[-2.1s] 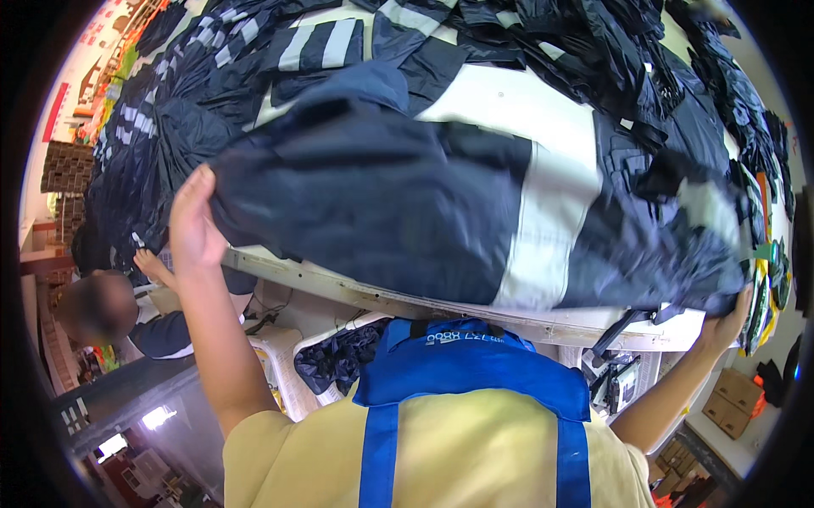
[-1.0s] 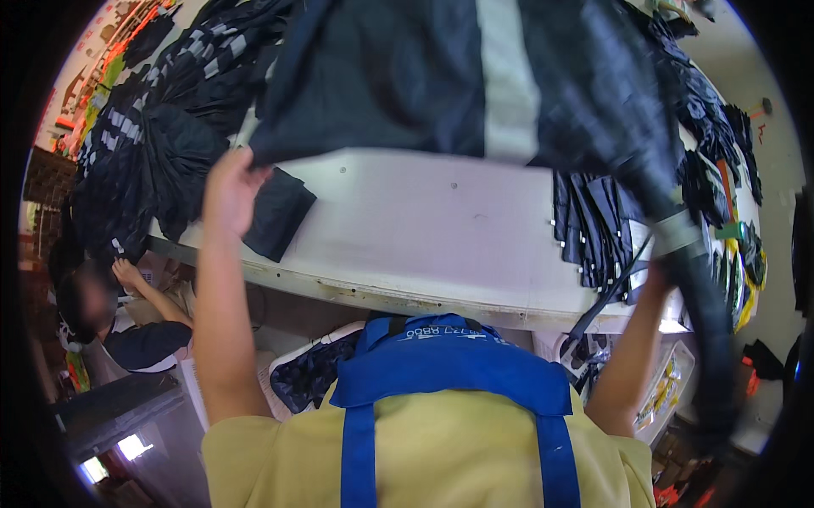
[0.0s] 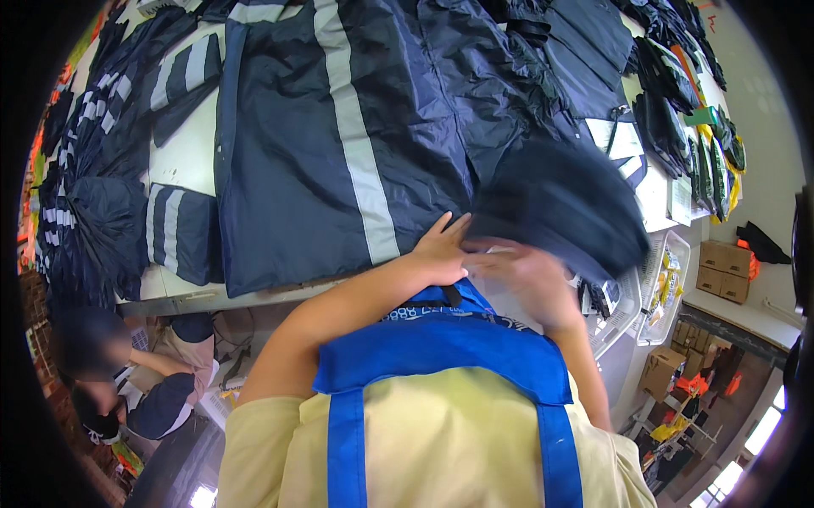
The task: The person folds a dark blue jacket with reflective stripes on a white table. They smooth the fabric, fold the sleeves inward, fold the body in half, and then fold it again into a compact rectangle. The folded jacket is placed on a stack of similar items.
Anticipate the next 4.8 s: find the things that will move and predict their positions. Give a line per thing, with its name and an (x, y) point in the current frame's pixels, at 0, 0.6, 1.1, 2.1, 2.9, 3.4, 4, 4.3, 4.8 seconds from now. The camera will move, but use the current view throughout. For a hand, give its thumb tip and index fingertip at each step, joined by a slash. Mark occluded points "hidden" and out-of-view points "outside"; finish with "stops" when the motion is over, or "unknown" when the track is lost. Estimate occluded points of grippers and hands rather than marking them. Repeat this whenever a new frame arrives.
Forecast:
dark blue jacket with reflective stripes: (388, 146) (371, 138) (393, 110) (341, 152) (392, 127) (390, 122) (415, 128) (407, 134) (389, 155)
left hand: (473, 275)/(476, 233) (446, 251)/(458, 246) (246, 57)/(247, 59) (158, 230)/(162, 215) (291, 130)/(280, 107) (296, 161)/(294, 164) (138, 306)/(137, 278) (147, 339)/(133, 310) (243, 257)/(234, 211)
right hand: (495, 276)/(489, 242) (554, 124)/(562, 116) (590, 133)/(608, 121) (598, 104)/(587, 102) (504, 88)/(511, 63) (474, 211)/(476, 165) (588, 194)/(564, 176) (579, 196)/(561, 190) (456, 265)/(449, 227)

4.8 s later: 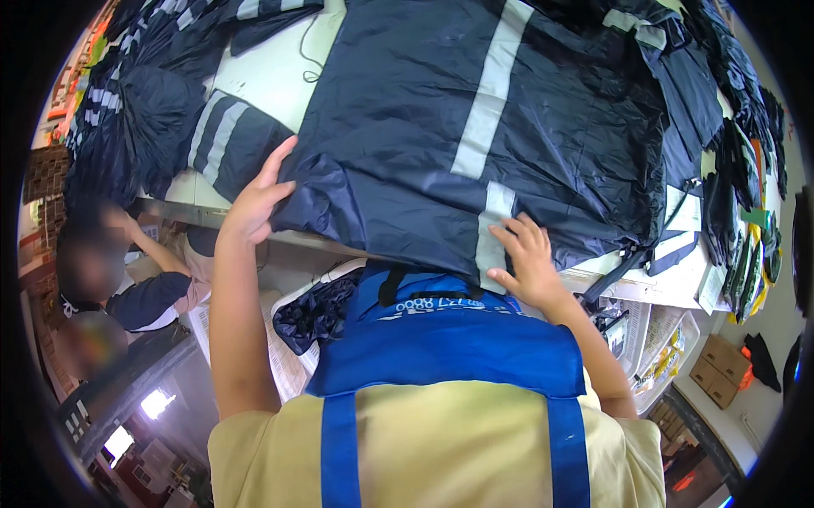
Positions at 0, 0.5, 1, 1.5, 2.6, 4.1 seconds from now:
dark blue jacket with reflective stripes: (477, 140) (460, 133) (457, 136) (458, 137) (467, 143) (491, 132)
left hand: (292, 189)/(297, 140) (305, 176)/(322, 168) (289, 156)/(288, 152) (301, 190)/(295, 158) (311, 251)/(323, 221) (394, 172)/(401, 139)
right hand: (500, 269)/(506, 230) (493, 250)/(526, 207) (490, 253)/(524, 206) (467, 283)/(491, 235) (519, 299)/(525, 263) (614, 236)/(617, 237)

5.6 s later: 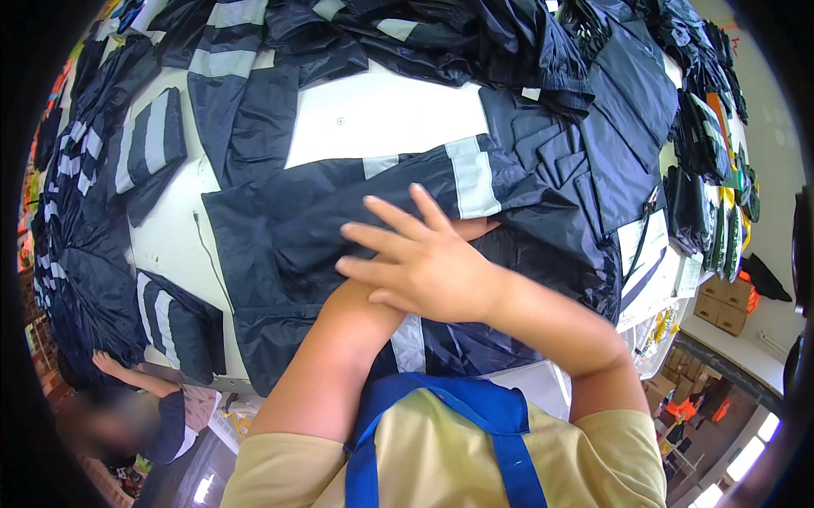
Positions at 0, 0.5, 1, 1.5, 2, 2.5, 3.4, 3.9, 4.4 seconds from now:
dark blue jacket with reflective stripes: (426, 254) (414, 274) (391, 272) (345, 351) (372, 338) (400, 275) (392, 259) (375, 263) (374, 272)
left hand: (454, 192)/(451, 154) (317, 271)/(323, 250) (257, 239)/(257, 234) (358, 303)/(349, 245) (365, 271)/(354, 286) (256, 227)/(258, 214) (198, 238)/(193, 227) (204, 217)/(212, 214) (208, 246)/(212, 231)
right hand: (389, 281)/(359, 241) (563, 254)/(556, 240) (430, 226)/(435, 184) (394, 284)/(377, 215) (439, 281)/(434, 260) (466, 194)/(477, 156) (473, 194)/(484, 158) (475, 191)/(489, 154) (492, 172)/(500, 170)

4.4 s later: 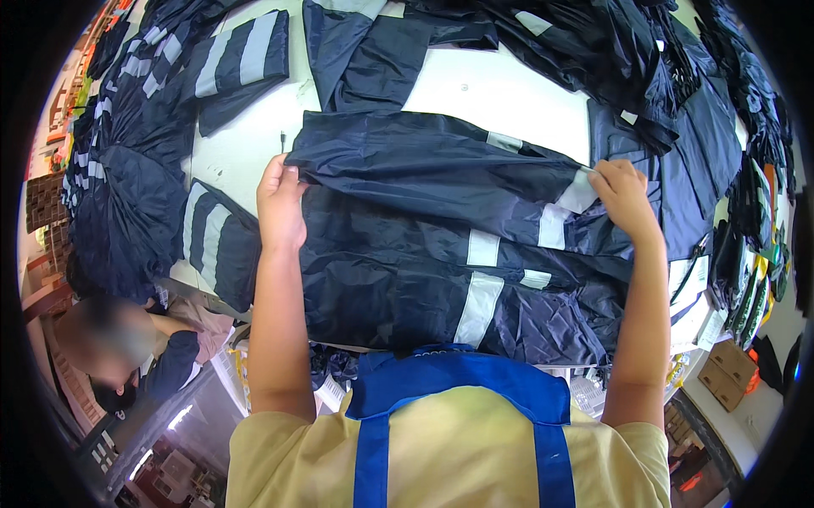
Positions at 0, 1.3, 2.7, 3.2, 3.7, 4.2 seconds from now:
dark blue jacket with reflective stripes: (471, 235) (465, 243) (492, 301) (481, 303) (458, 310) (505, 304)
left hand: (295, 165)/(304, 151) (327, 132)/(341, 121) (373, 298)/(370, 271) (369, 298)/(369, 272) (339, 312)/(337, 273) (479, 345)/(485, 305)
right hand: (592, 176)/(596, 177) (605, 190)/(600, 175) (650, 286)/(652, 279) (474, 323)/(479, 292) (412, 276)/(413, 242) (488, 297)/(495, 272)

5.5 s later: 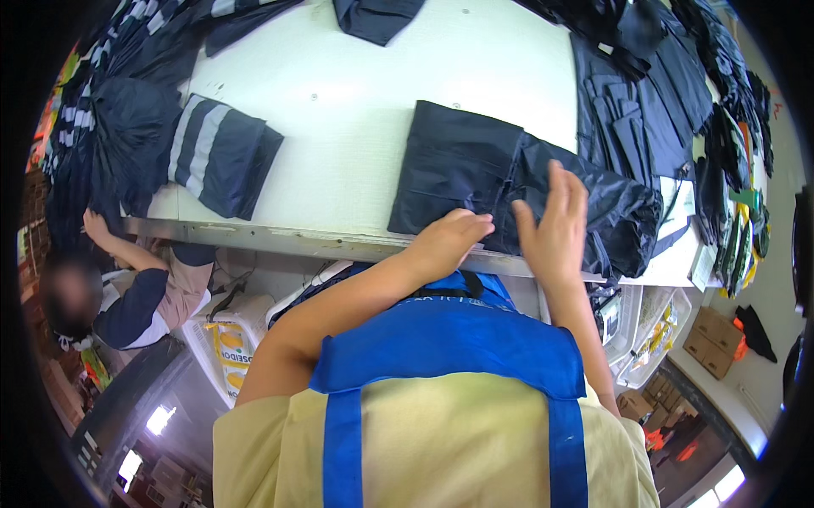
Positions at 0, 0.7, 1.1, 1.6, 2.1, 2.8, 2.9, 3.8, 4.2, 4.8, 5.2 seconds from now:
dark blue jacket with reflective stripes: (521, 188) (519, 190) (521, 189) (611, 222) (614, 225) (595, 215) (593, 212) (594, 221) (658, 190) (571, 163) (575, 164)
folded dark blue pants with two reflective stripes: (223, 157) (239, 148) (263, 124) (476, 162) (498, 173) (488, 176) (487, 176) (485, 173) (502, 164) hidden hidden
left hand: (478, 249)/(494, 230) (237, 166)/(232, 184) (245, 147)/(262, 133) (496, 220)/(495, 215) (508, 204)/(525, 163) (487, 208)/(510, 164) (486, 209)/(509, 165) (517, 237)/(557, 216) (556, 208)/(578, 180) (511, 174)/(525, 148) (572, 166)/(562, 129)
right hand: (517, 208)/(542, 167) (478, 182)/(500, 146) (463, 178)/(490, 142) (588, 199)/(562, 182) (552, 201)/(581, 184) (636, 206)/(653, 192) (626, 195)/(643, 180) (646, 239)/(650, 239) (714, 197)/(709, 180) (551, 234)/(552, 186) (522, 241)/(528, 200)

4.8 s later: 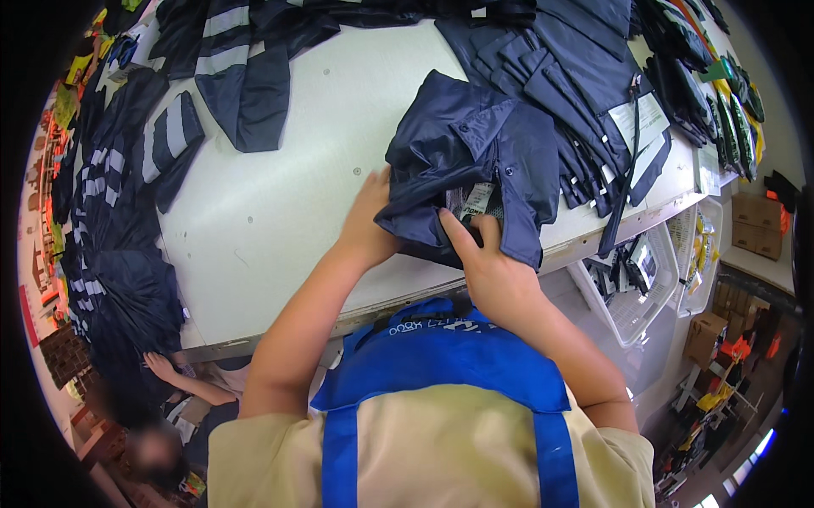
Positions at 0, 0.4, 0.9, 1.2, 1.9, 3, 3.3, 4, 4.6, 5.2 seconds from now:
left hand: (423, 213)/(425, 180) (460, 183)/(442, 146) (468, 155)/(464, 145) (468, 148)/(466, 141) (459, 156)/(459, 151) (480, 183)/(480, 174) (472, 171)/(474, 159) (472, 181)/(473, 174) (472, 191)/(480, 181) (484, 187)/(485, 174)
right hand: (479, 256)/(450, 214) (459, 271)/(444, 233) (498, 247)/(489, 239) (483, 204)/(482, 187) (607, 68)/(627, 58) (516, 194)/(512, 176) (508, 187)/(503, 172) (488, 183)/(494, 166) (491, 186)/(497, 169) (495, 197)/(505, 180)

